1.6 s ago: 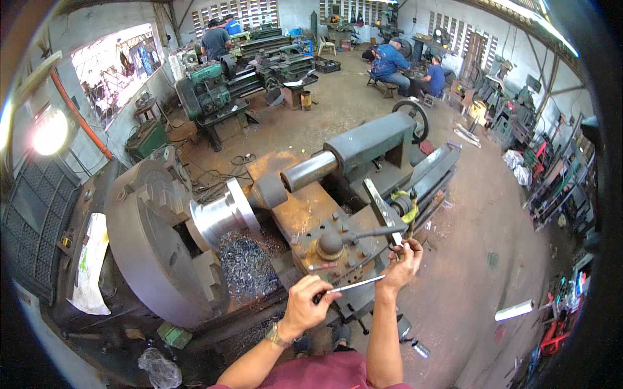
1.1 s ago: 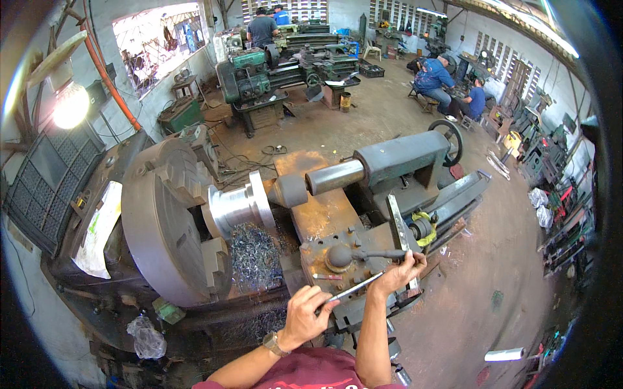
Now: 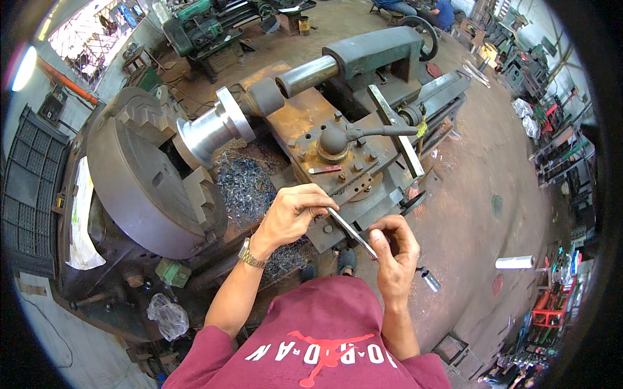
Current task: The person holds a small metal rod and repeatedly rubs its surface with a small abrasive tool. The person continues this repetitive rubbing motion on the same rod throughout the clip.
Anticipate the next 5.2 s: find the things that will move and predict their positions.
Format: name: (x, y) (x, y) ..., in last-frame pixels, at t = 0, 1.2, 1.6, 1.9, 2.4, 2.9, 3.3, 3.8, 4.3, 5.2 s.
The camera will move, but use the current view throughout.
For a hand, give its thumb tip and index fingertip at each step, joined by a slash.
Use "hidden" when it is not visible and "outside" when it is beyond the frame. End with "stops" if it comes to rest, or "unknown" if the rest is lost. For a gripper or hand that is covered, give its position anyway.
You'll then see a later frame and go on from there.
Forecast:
thin metal rod: (351, 232) (367, 185) hidden hidden hidden hidden (370, 217) (381, 196) hidden hidden
left hand: (315, 209)/(336, 206) (353, 205)/(349, 200) (356, 182)/(353, 176) (355, 173)/(355, 170) (353, 170)/(352, 161) (344, 176)/(344, 169) (346, 209)/(349, 199) (354, 210)/(351, 198) (373, 176)/(369, 169) (361, 178)/(356, 169)
right hand: (374, 232)/(376, 232) (406, 127)/(410, 124) (384, 125)/(389, 119) (381, 187)/(383, 174) (369, 218)/(369, 200) (364, 215)/(370, 189) (396, 210)/(394, 212) (430, 146)/(427, 147) (333, 140)/(338, 125) (384, 199)/(382, 176)

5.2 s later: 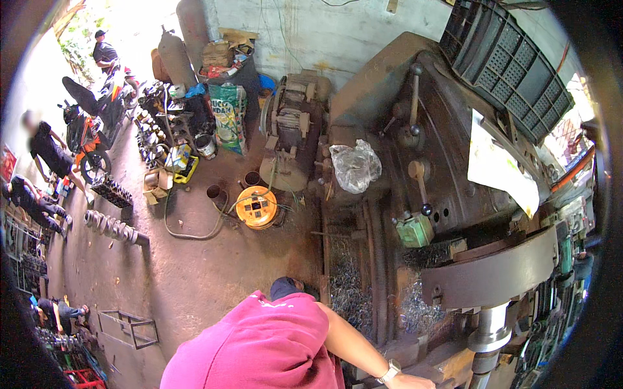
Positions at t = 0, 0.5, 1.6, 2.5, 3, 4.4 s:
left hand: outside outside outside outside outside (394, 379)/(407, 373)

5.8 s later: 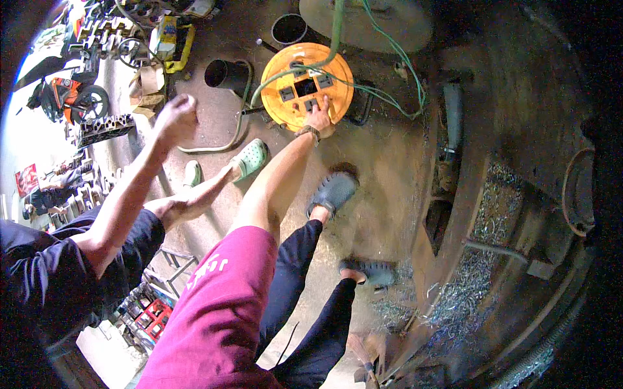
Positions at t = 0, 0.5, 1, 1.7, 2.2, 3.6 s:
left hand: (331, 123)/(325, 95) (306, 131)/(290, 105) (307, 144)/(301, 122) (374, 298)/(373, 291) outside unknown

